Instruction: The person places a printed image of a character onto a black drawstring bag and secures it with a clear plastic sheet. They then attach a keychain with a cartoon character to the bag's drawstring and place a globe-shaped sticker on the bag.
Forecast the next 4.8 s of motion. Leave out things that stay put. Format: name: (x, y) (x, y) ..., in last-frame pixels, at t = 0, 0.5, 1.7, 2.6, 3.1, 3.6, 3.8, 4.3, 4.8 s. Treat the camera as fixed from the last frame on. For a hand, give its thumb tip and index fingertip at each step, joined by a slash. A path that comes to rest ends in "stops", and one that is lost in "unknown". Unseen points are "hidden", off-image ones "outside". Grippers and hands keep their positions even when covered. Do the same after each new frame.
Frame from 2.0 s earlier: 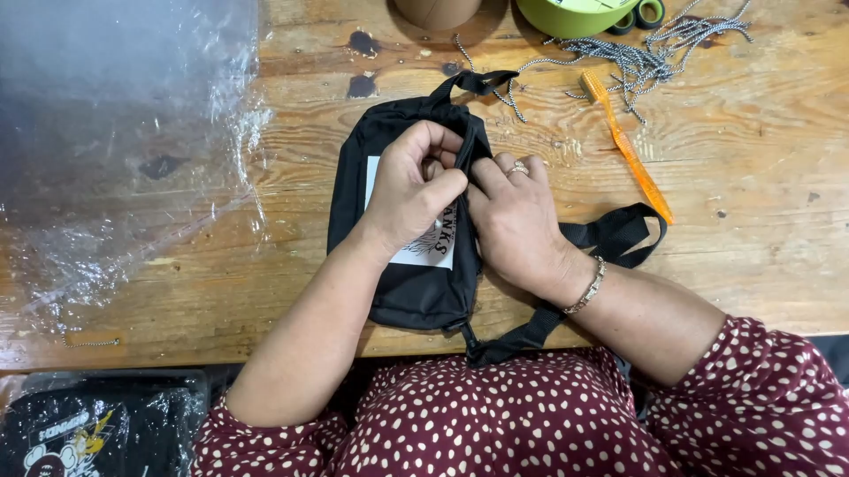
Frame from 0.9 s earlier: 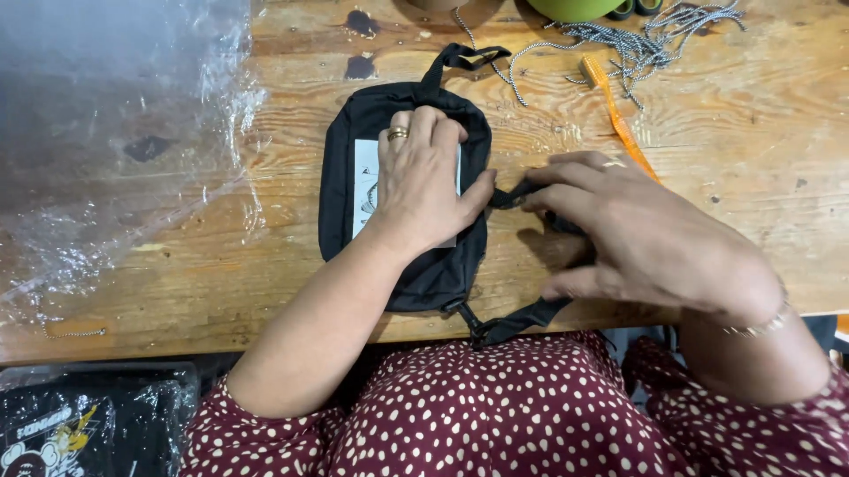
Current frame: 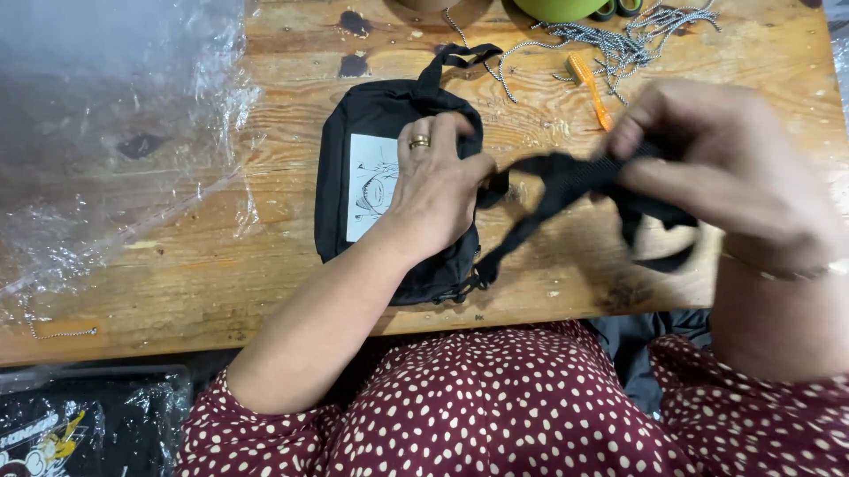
black bag with character print: (397, 193) (407, 191) (408, 191) (416, 195) (403, 186) stops
black shoulder strap: (604, 183) (524, 150) (521, 141) (502, 148) (491, 151) hidden hidden hidden hidden
left hand: (475, 175)/(481, 180) (518, 186)/(493, 205) (484, 179)/(450, 156) (489, 173)/(465, 186) (485, 166)/(479, 149) (484, 150)/(481, 105) (489, 150)/(484, 104) (496, 164)/(475, 87) (427, 143)/(427, 97)
right hand: (616, 174)/(620, 160) (547, 129)/(533, 105) (498, 146)/(529, 88) (481, 168)/(480, 171) (481, 160)/(484, 124) (482, 147)/(454, 115) (494, 148)/(482, 128) (479, 129)/(468, 135) (440, 160)/(427, 114)

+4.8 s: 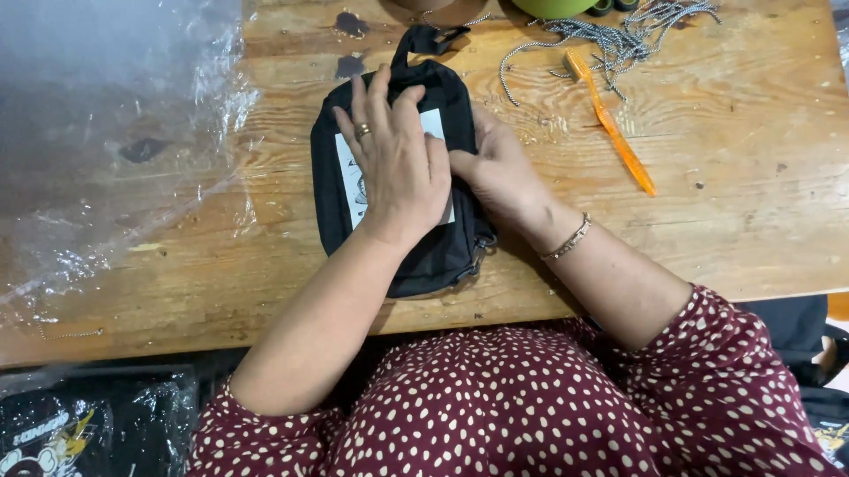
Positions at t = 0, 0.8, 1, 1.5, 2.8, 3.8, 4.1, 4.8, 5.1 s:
black bag with character print: (397, 183) (389, 183) (386, 180) (397, 175) (419, 181) (454, 206) (468, 224) (475, 238) (477, 239)
left hand: (423, 143)/(422, 98) (429, 131)/(424, 102) (432, 127)/(422, 100) (441, 124)/(413, 84) (464, 143)/(441, 84) (444, 149)/(428, 106) (454, 168)/(431, 158) (431, 165)/(421, 166) (457, 170)/(441, 166)
right hand: (436, 161)/(422, 115) (434, 223)/(472, 215) (437, 214)/(443, 202) (462, 202)/(458, 176) (474, 160)/(458, 78) (480, 151)/(493, 121) (476, 161)/(492, 151) (471, 158)/(499, 146) (471, 172)/(496, 160)

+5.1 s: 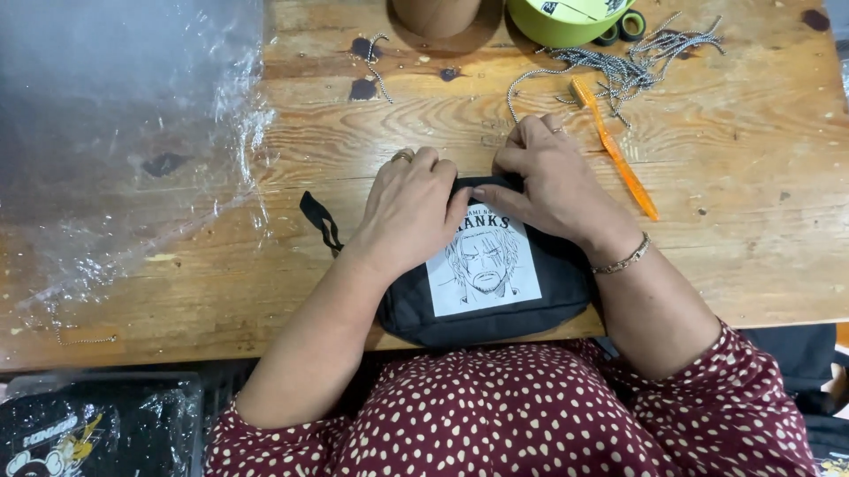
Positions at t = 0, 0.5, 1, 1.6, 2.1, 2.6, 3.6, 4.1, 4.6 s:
black bag with character print: (482, 260) (469, 252) (466, 257) (465, 278) (462, 276) (453, 272) stops
left hand: (464, 192)/(449, 188) (439, 187)/(433, 175) (500, 172)/(498, 178) (485, 195)/(472, 212) (504, 253)/(483, 226) (481, 215)/(460, 198) (500, 221)/(480, 204) (492, 227)/(475, 211) (491, 214)/(474, 192)
right hand: (478, 194)/(502, 183) (515, 186)/(525, 138) (517, 214)/(513, 139) (520, 245)/(507, 171) (528, 199)/(526, 211) (511, 170)/(507, 187) (503, 176)/(496, 150) (538, 194)/(510, 203) (505, 207)/(492, 193)

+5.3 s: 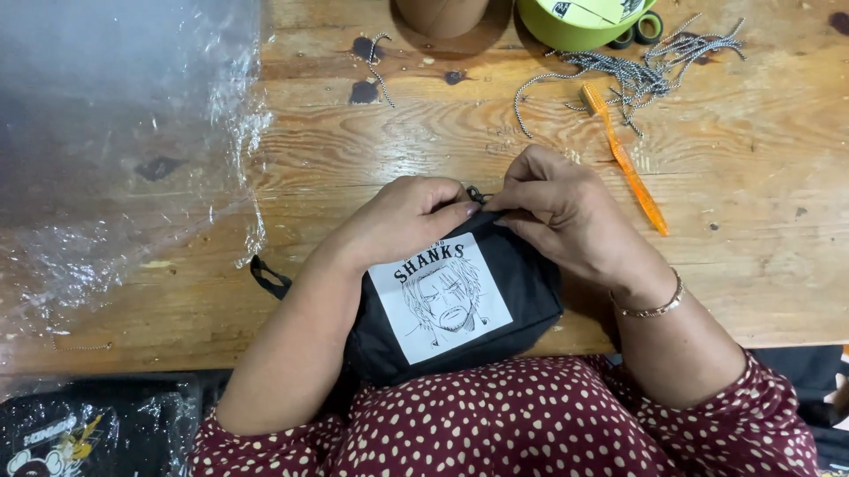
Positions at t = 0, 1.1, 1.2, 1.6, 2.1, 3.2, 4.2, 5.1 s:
black bag with character print: (447, 294) (448, 285) (448, 285) (446, 282) (445, 279) (452, 255) (462, 241) (462, 241)
left hand: (475, 208)/(460, 231) (459, 183)/(455, 199) (465, 188)/(456, 194) (448, 177)/(437, 191) (453, 216)/(432, 208) (450, 200)/(422, 164) (446, 69)/(443, 69) outside
right hand: (500, 222)/(483, 205) (493, 210)/(488, 190) (489, 208)/(485, 189) (485, 201)/(485, 182) (485, 197)/(486, 177) (502, 183)/(508, 141) (509, 104)/(506, 53) outside

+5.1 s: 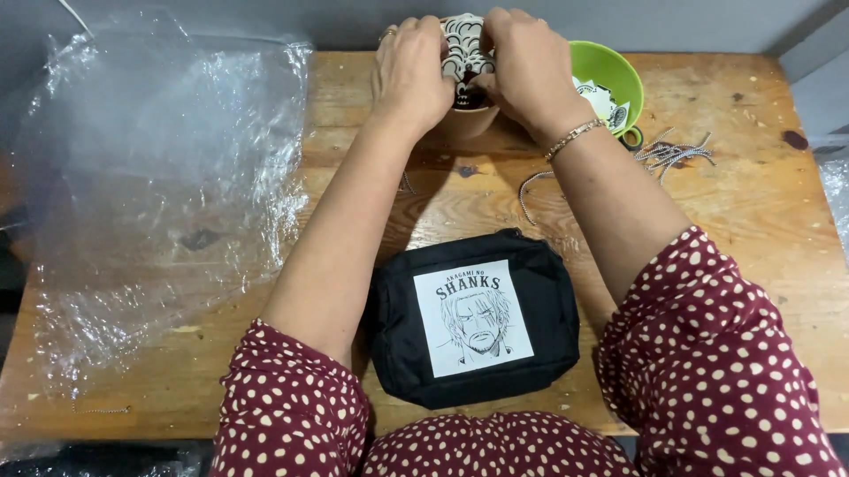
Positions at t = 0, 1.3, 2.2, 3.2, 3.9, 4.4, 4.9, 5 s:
skull and crossbones tag: (467, 87) (408, 285) (441, 280) (506, 242) (524, 249) (530, 267) (520, 291) (515, 291)
short metal ball chain: (407, 183) (407, 183) (477, 252) (527, 241) (531, 243) (534, 244) (531, 263) (529, 262)
left hand: (438, 77)/(437, 50) (416, 262)/(420, 251) (444, 255)/(448, 239) (498, 236)/(505, 204) (520, 248)/(536, 219) (521, 251)/(521, 205) (522, 261)/(524, 261) (519, 258)/(522, 262)
right hand: (484, 82)/(495, 49) (412, 196)/(406, 186) (486, 234)/(482, 242) (525, 240)/(530, 241) (532, 241)/(537, 250) (536, 235)/(537, 229) (528, 262)/(530, 256) (527, 262)/(527, 251)

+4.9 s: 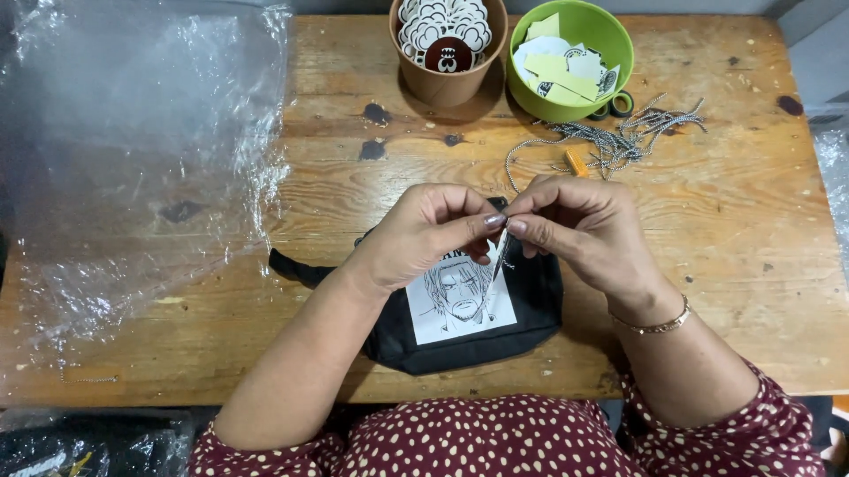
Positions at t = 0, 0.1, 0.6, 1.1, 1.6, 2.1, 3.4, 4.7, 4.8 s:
black bag with character print: (459, 288) (459, 288) (459, 288) (459, 288) (459, 288) (459, 288) (443, 298) stops
skull and crossbones tag: (499, 254) (495, 254) (481, 264) (481, 268) (489, 250) (489, 259) (507, 290) stops
short metal ball chain: (507, 223) (505, 222) (482, 234) (496, 230) (494, 213) (496, 213) (477, 239) stops
left hand: (501, 223)/(503, 225) (498, 221)/(502, 225) (469, 187)/(467, 193) (480, 193)/(471, 196) (476, 196)/(477, 200) (485, 197)/(483, 201) (465, 200)/(466, 212) (468, 205)/(467, 210) (466, 208)/(460, 213)
right hand: (507, 225)/(510, 219) (506, 226)/(506, 214) (482, 237)/(479, 227) (508, 247)/(501, 231) (507, 220)/(501, 215) (505, 227)/(504, 233) (485, 249)/(478, 242) stops

